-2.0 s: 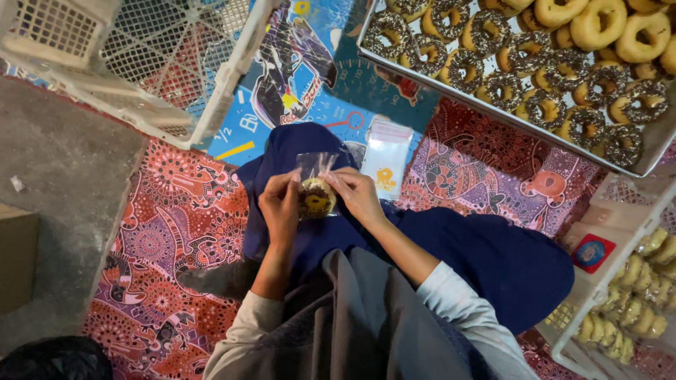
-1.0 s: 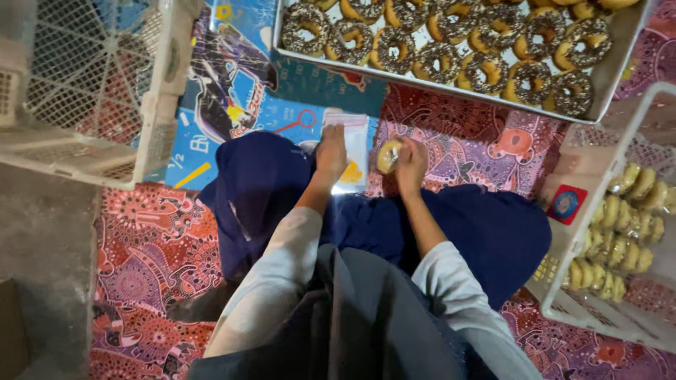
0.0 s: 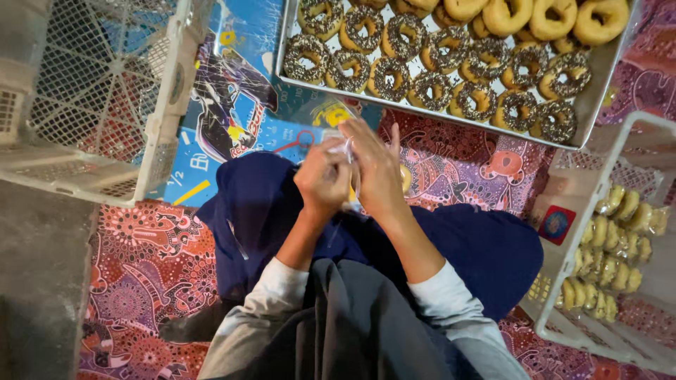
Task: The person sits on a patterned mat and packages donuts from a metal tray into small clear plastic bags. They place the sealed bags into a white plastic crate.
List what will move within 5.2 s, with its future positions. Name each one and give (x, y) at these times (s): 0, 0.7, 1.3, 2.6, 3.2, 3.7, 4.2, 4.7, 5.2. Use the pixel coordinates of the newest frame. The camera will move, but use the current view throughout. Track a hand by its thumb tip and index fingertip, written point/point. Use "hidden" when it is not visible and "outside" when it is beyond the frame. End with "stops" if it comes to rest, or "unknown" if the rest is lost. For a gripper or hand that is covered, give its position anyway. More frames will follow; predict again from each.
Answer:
chocolate sprinkle donut: hidden outside (301, 101) (288, 209) (297, 215) (305, 226) (283, 226) (271, 195) (393, 172)
clear plastic bag with yellow logo: (336, 132) (241, 72) (282, 95) (284, 205) (295, 210) (304, 220) (283, 217) (271, 196) (393, 172)
left hand: (346, 152)/(342, 153) (215, 61)/(227, 54) (256, 100)/(278, 68) (265, 196)/(271, 189) (268, 202)/(277, 200) (288, 208)/(290, 208) (258, 207)/(264, 204) (247, 213)/(249, 215) (371, 170)/(364, 168)
right hand: (348, 152)/(344, 123) outside (292, 129)/(306, 79) (337, 159)/(328, 146) (321, 186)/(305, 190) (321, 185)/(316, 200) (320, 194)/(321, 180) (299, 201)/(304, 203) (405, 169)/(408, 165)

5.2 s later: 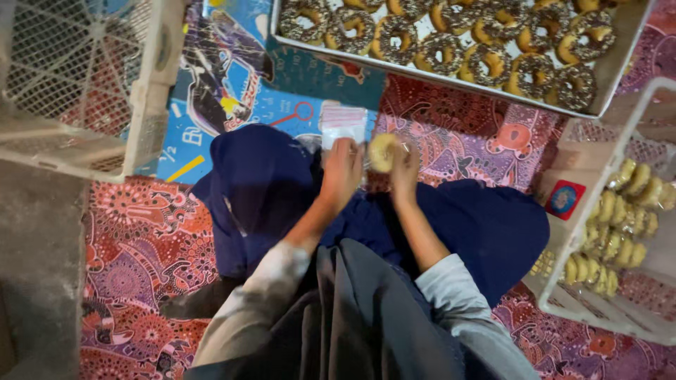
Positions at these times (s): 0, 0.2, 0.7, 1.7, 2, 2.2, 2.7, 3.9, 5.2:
chocolate sprinkle donut: (383, 152) (399, 156) stops
clear plastic bag with yellow logo: (383, 152) (399, 156) stops
chocolate sprinkle donut: (455, 11) (455, 11) (455, 11) (448, 8) outside (420, 72) (347, 100) hidden (272, 200)
clear plastic bag with yellow logo: (343, 132) (342, 147) (348, 152) (305, 95) (310, 85) (308, 84) (333, 86) hidden (268, 201)
left hand: (360, 149)/(353, 147) (341, 133)/(341, 123) (336, 134)/(320, 94) (279, 73)/(299, 75) (281, 72)/(308, 69) (274, 72)/(303, 63) (340, 109)/(343, 93) (251, 207)/(252, 194) (243, 210)/(251, 216)
right hand: (395, 148)/(399, 144) (413, 145)/(427, 135) (354, 133)/(352, 127) (457, 40)/outside (454, 24)/outside (417, 105)/(438, 53) (350, 124)/(366, 83) (251, 198)/(232, 183) (300, 173)/(295, 180)

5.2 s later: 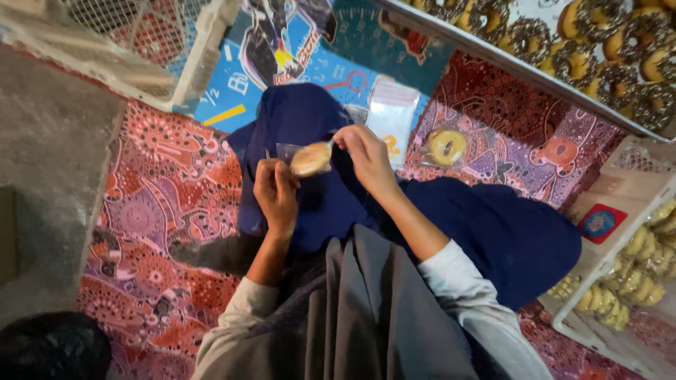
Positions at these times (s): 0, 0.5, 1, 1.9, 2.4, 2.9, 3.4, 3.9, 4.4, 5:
bagged sprinkle donut: hidden hidden hidden (606, 141) outside outside outside outside outside outside
chocolate sprinkle donut: (447, 147) (447, 147) (447, 147) (613, 151) outside outside outside outside outside outside
clear plastic bag with yellow logo: (447, 147) (447, 147) (447, 147) (613, 151) outside outside outside outside outside outside
chocolate sprinkle donut: (312, 159) (324, 166) (379, 151) (597, 159) outside outside outside outside outside outside
clear plastic bag with yellow logo: (307, 159) (324, 166) (379, 151) (597, 159) outside outside outside outside outside outside
left hand: (280, 167)/(287, 174) (300, 171)/(300, 181) (375, 157)/(373, 154) (423, 106)/(427, 99) outside (617, 119)/(598, 117) (657, 140)/(654, 135) outside/(670, 124) outside/(666, 160) (667, 168)/(673, 135)
right hand: (346, 135)/(338, 143) (344, 167)/(349, 171) (398, 138)/(405, 130) (619, 154)/(611, 133) outside outside outside outside outside outside

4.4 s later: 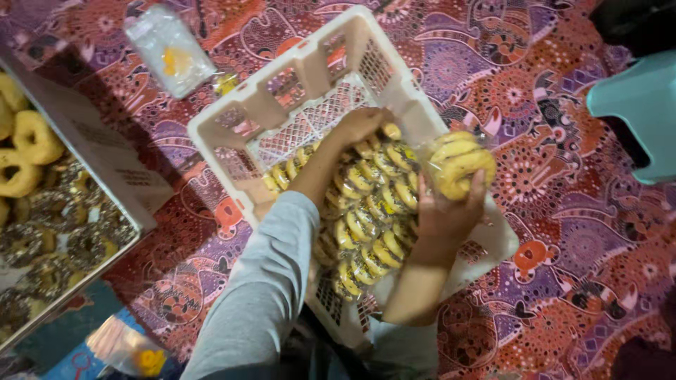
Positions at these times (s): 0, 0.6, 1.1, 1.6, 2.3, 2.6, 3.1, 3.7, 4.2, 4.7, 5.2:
bagged sprinkle donut: (454, 147) (396, 137) hidden hidden hidden hidden hidden hidden hidden hidden hidden
chocolate sprinkle donut: (459, 158) (370, 167) hidden hidden hidden hidden hidden hidden hidden hidden hidden
clear plastic bag with yellow logo: (459, 158) (370, 167) hidden hidden hidden hidden hidden hidden hidden hidden hidden
chocolate sprinkle donut: (466, 174) (411, 153) hidden hidden hidden hidden hidden hidden hidden hidden hidden
clear plastic bag with yellow logo: (465, 172) (410, 151) hidden hidden hidden hidden hidden hidden hidden hidden hidden
chocolate sprinkle donut: (61, 209) (61, 209) (61, 209) (61, 209) (61, 209) (61, 209) (96, 274) outside outside outside outside
clear plastic bag with yellow logo: (129, 348) (129, 348) (129, 348) (196, 337) outside outside outside outside outside outside outside
left hand: (382, 110)/(388, 116) (348, 173)/(324, 153) (242, 326)/(241, 326) (225, 308)/(219, 304) (145, 368)/(128, 360) outside outside/(75, 376) outside/(83, 366) outside outside outside
right hand: (488, 176)/(477, 150) (422, 147)/(414, 135) (302, 139)/(317, 113) (225, 283)/(213, 276) outside/(129, 371) outside (116, 280)/(114, 239) outside outside outside outside

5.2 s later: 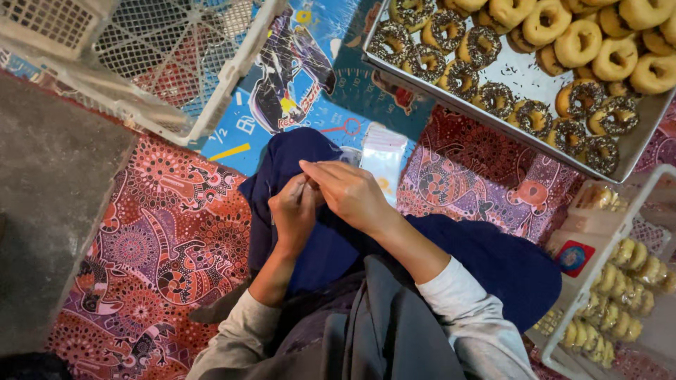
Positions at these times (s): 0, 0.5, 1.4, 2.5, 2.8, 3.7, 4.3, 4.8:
chocolate sprinkle donut: (329, 189) (329, 179) (332, 188) hidden hidden (427, 178) stops
clear plastic bag with yellow logo: (329, 186) (329, 175) (331, 189) hidden hidden (427, 178) stops
chocolate sprinkle donut: (493, 100) (493, 100) (493, 100) (493, 100) (493, 100) (497, 90) (422, 137) (391, 141)
clear plastic bag with yellow logo: (382, 158) (382, 158) (382, 158) (398, 157) (428, 118) (371, 115) (409, 117) (389, 143)
left hand: (309, 181)/(313, 172) (316, 178)/(308, 170) (312, 198)/(307, 207) (392, 127)/(394, 119) (425, 165)/(443, 148) (357, 94)/(370, 94) (380, 105)/(413, 83) (394, 186)/(402, 165)
right hand: (318, 184)/(309, 165) (330, 198)/(327, 177) (349, 203)/(348, 204) (436, 141)/(440, 126) (424, 156)/(433, 132) (491, 116)/(506, 84) (411, 155)/(440, 124) (406, 166)/(407, 137)

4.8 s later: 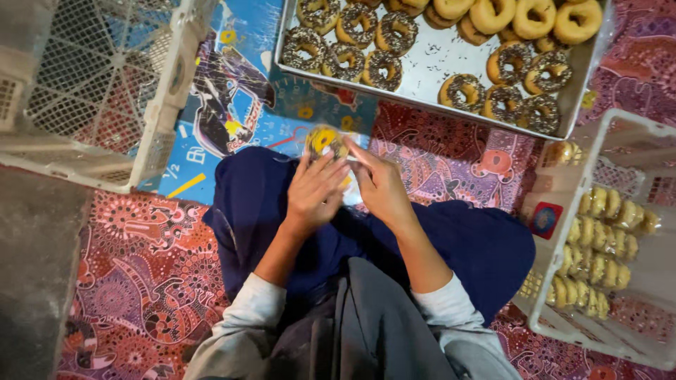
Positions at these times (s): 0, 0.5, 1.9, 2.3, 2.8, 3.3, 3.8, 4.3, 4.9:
chocolate sprinkle donut: (326, 145) (277, 225) (291, 230) (286, 238) (303, 229) (296, 236) (279, 243) (275, 240) (279, 235)
clear plastic bag with yellow logo: (326, 147) (278, 211) (299, 224) (299, 223) (310, 221) (304, 226) (293, 228) (280, 233) (280, 221)
left hand: (343, 187)/(344, 165) (251, 191)/(265, 192) (298, 215)/(292, 201) (292, 206)/(287, 199) (311, 214)/(307, 200) (299, 213)/(300, 203) (279, 203)/(280, 197) (270, 211)/(273, 202) (270, 224)/(252, 208)
right hand: (350, 166)/(346, 137) (345, 169)/(343, 157) (311, 220)/(312, 213) (340, 177)/(341, 166) (323, 227)/(324, 218) (322, 234)/(320, 225) (361, 176)/(364, 161) (283, 220)/(269, 204) (297, 221)/(292, 202)

